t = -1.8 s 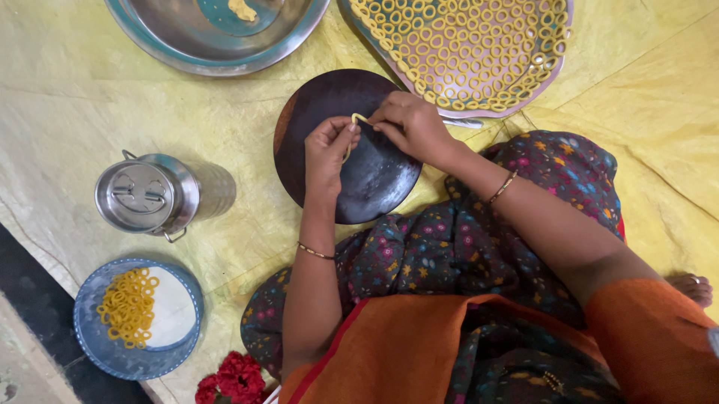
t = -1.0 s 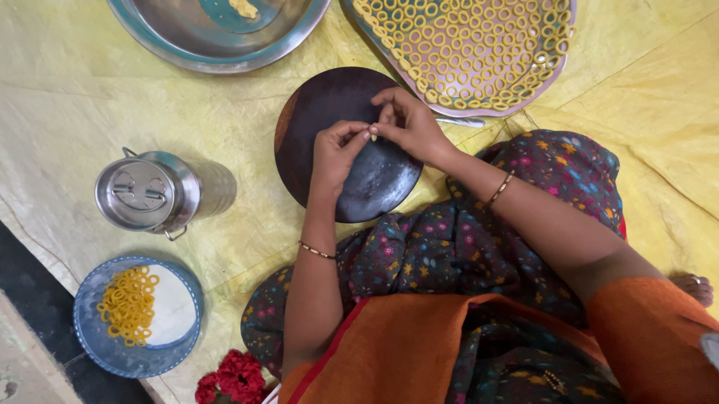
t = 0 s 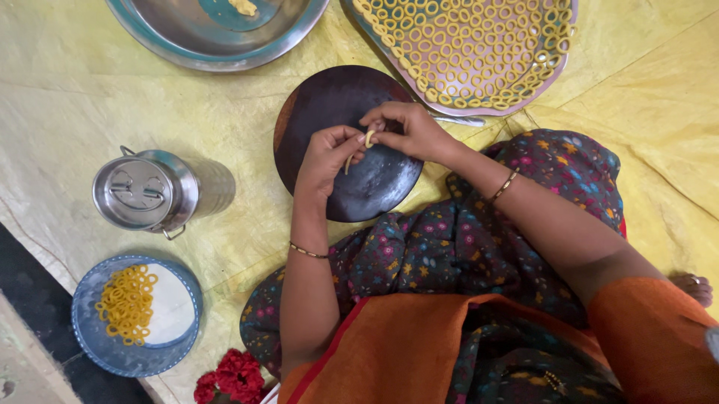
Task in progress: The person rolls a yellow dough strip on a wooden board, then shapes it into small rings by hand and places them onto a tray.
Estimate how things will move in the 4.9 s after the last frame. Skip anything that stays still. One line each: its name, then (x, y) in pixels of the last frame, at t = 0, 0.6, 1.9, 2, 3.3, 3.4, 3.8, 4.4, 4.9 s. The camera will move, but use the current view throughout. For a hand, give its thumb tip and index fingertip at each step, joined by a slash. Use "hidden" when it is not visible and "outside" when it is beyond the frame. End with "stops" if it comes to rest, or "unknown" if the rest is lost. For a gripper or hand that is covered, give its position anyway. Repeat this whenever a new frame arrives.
yellow dough ring: (370, 138) (375, 132) (382, 139) (382, 138) (358, 122) (357, 123) (353, 126) (345, 117) (347, 118)
short yellow dough strip: (348, 164) hidden (338, 126) (338, 126) hidden hidden hidden hidden hidden
left hand: (363, 137)/(366, 140) (356, 141)/(349, 138) (373, 134)/(376, 136) (373, 134)/(377, 136) (352, 127)/(358, 122) (353, 127)/(359, 120) (341, 119)/(350, 124) (345, 120)/(348, 117) (336, 117)/(346, 121)
right hand: (374, 139)/(366, 125) (379, 133)/(373, 126) (380, 130)/(376, 117) (380, 130)/(375, 117) (387, 114)/(380, 98) (385, 115)/(379, 100) (383, 116)/(377, 103) (382, 119)/(376, 109) (380, 121)/(374, 111)

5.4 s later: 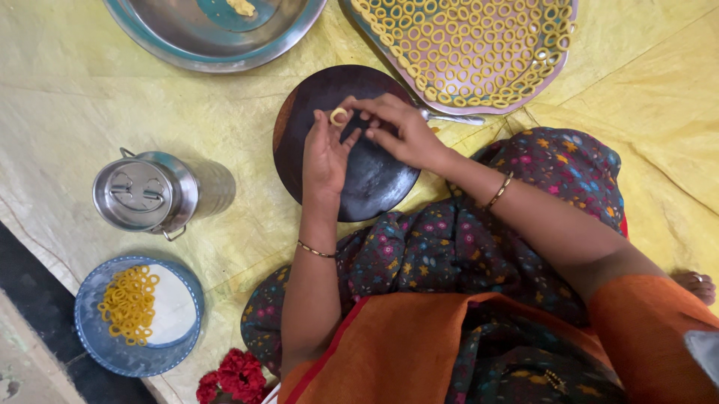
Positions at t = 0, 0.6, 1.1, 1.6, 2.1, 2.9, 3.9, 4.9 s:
yellow dough ring: (338, 117) (341, 118) (349, 120) (366, 121) (355, 116) (355, 119) (352, 121) (351, 114)
left hand: (315, 111)/(339, 118) (315, 115)/(343, 121) (329, 114)/(350, 110) (373, 130)/(367, 124) (346, 119)/(357, 113) (351, 121)/(356, 116) (344, 116)/(356, 114) (345, 118)/(354, 115)
right hand: (372, 134)/(355, 104) (365, 148)/(347, 108) (374, 134)/(351, 110) (379, 122)/(367, 107) (380, 118)/(370, 106) (375, 127)/(363, 116) stops

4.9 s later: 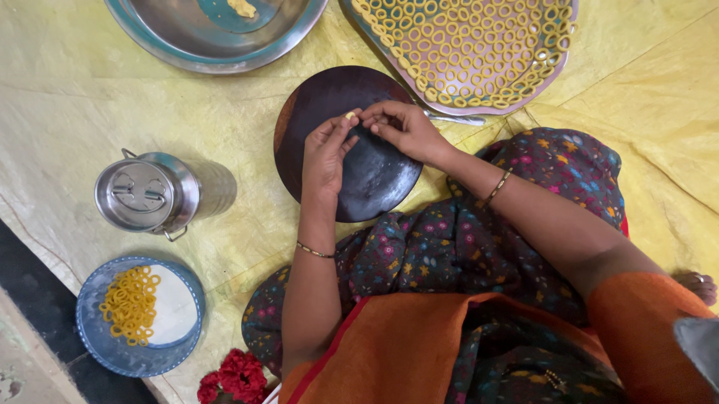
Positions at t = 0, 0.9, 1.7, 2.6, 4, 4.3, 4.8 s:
left hand: (345, 119)/(353, 117) (352, 122)/(357, 114) (342, 116)/(356, 116) (362, 131)/(357, 115) (358, 129)/(357, 113) (353, 125)/(352, 111) (326, 122)/(324, 106)
right hand: (374, 129)/(362, 116) (375, 127)/(364, 117) (375, 126)/(365, 116) (375, 121)/(367, 117) (445, 103)/(451, 97) (446, 105)/(448, 99) (450, 100)/(444, 94)

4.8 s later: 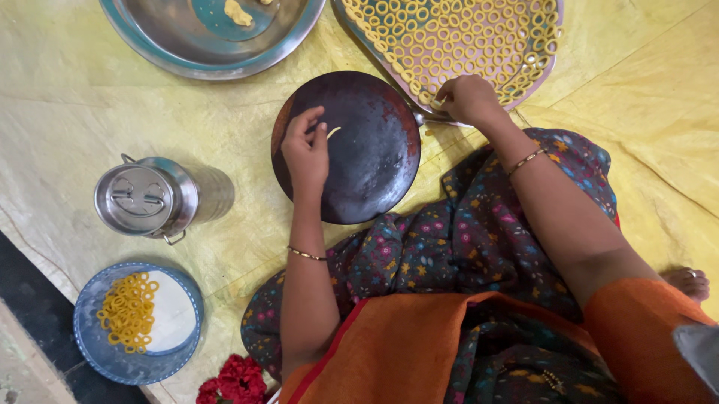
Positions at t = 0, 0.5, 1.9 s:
short yellow dough strip: (333, 132) (331, 134) (374, 125)
left hand: (323, 125)/(320, 110) (334, 139)/(327, 133) (367, 137)/(373, 134)
right hand: (444, 103)/(438, 97) (416, 98)/(414, 90) (382, 113)/(380, 108)

